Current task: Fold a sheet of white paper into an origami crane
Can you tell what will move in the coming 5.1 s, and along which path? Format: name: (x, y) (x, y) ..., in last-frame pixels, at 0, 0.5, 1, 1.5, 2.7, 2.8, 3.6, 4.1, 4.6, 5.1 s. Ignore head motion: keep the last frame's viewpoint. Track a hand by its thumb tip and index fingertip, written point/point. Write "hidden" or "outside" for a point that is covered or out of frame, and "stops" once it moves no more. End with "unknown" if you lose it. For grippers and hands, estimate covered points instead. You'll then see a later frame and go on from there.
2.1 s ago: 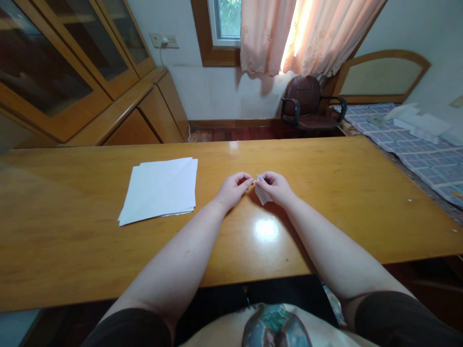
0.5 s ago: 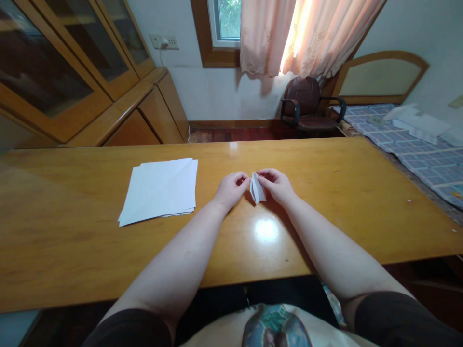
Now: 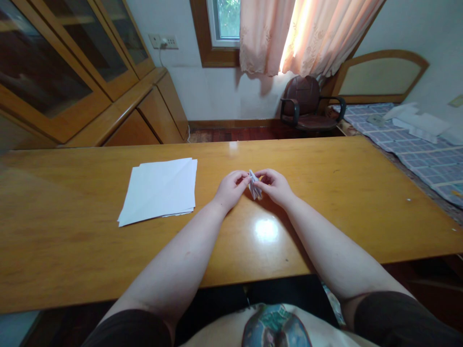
white paper crane: (255, 186) (254, 186) (256, 186) (252, 190) (254, 179) (255, 179) (249, 176) stops
left hand: (250, 178)/(252, 181) (249, 179)/(247, 180) (253, 184)/(253, 185) (247, 180)/(245, 186) (248, 178)/(252, 177) (248, 179)/(252, 175) (242, 172)/(242, 173) stops
right hand: (254, 184)/(254, 178) (257, 180)/(257, 180) (255, 182)/(257, 186) (260, 182)/(264, 187) (259, 175)/(258, 178) (259, 174)/(258, 177) (262, 172)/(263, 180) (264, 172)/(266, 179) (265, 172)/(265, 175) (267, 171)/(262, 170)

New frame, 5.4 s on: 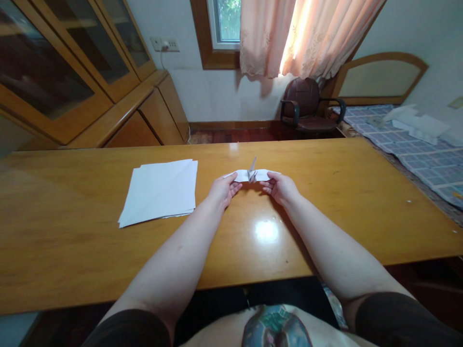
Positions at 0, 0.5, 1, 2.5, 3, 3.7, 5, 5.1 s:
white paper crane: (252, 175) (251, 175) (251, 179) (255, 185) (255, 184) (246, 182) (246, 175) (248, 175)
left hand: (237, 174)/(238, 173) (236, 174)/(236, 173) (238, 177)/(234, 172) (247, 194)/(256, 185) (248, 187)/(254, 176) (229, 178)/(229, 172) (230, 170)/(226, 165) (230, 170)/(225, 164)
right hand: (268, 174)/(264, 173) (268, 175)/(265, 174) (266, 177)/(267, 181) (266, 180)/(265, 184) (266, 180)/(267, 183) (264, 183)/(266, 190) (260, 180)/(258, 182) (261, 179)/(258, 180)

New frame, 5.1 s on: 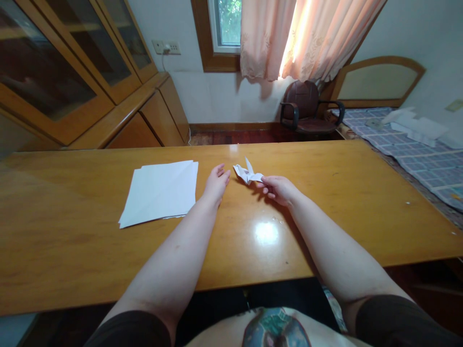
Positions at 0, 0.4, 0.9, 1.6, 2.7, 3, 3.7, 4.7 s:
white paper crane: (248, 176) (246, 180) (248, 180) (252, 178) (253, 176) (253, 179) (255, 178) (258, 178)
left hand: (230, 171)/(225, 165) (237, 176)/(237, 173) (242, 181)/(242, 179) (243, 181)/(244, 180) (248, 179)/(248, 177) (246, 180)/(247, 180) (245, 179)/(247, 178) (254, 187)/(253, 182)
right hand: (261, 180)/(258, 181) (255, 191)/(251, 195) (259, 181)/(261, 178) (261, 180)/(259, 182) (260, 180)/(260, 183) (259, 182)/(260, 184) (258, 182)/(257, 176) (266, 174)/(272, 166)

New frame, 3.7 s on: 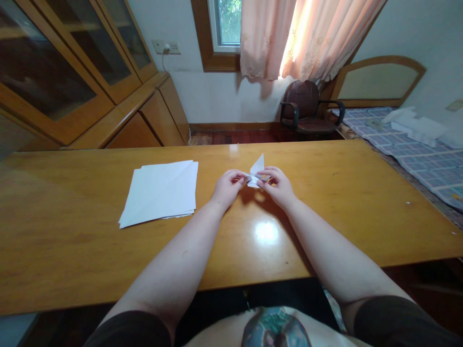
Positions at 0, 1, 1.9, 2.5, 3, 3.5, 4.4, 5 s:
left hand: (245, 179)/(247, 178) (254, 187)/(253, 182) (240, 177)/(239, 177) (241, 178)/(240, 174) (236, 172)/(236, 174) (240, 179)/(242, 177) (239, 178)/(242, 173) (244, 180)/(241, 175)
right hand: (258, 182)/(257, 176) (266, 174)/(272, 166) (271, 171)/(271, 173) (269, 172)/(269, 174) (278, 166)/(280, 168) (266, 176)/(266, 178) stops

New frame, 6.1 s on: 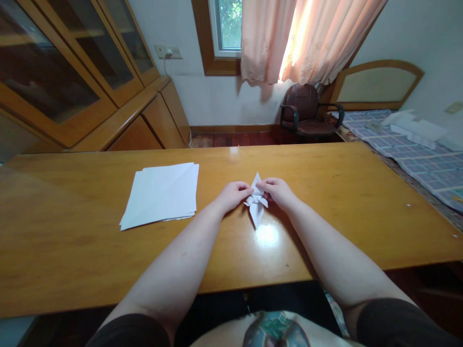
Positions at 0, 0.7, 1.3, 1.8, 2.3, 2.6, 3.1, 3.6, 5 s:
white paper crane: (256, 200) (254, 195) (255, 186) (254, 184) (255, 186) (254, 185) (255, 181) stops
left hand: (254, 191)/(253, 194) (253, 186)/(251, 190) (246, 177)/(249, 181) (256, 193)/(253, 174) (258, 193)/(253, 172) (254, 186)/(253, 175) (248, 182)/(245, 180) (250, 183)/(248, 180) (246, 178)/(244, 178)
right hand: (257, 184)/(261, 190) (256, 185)/(261, 191) (260, 182)/(261, 181) (260, 185)/(257, 171) (257, 194)/(256, 172) (256, 191)/(256, 176) (261, 182)/(262, 179) stops

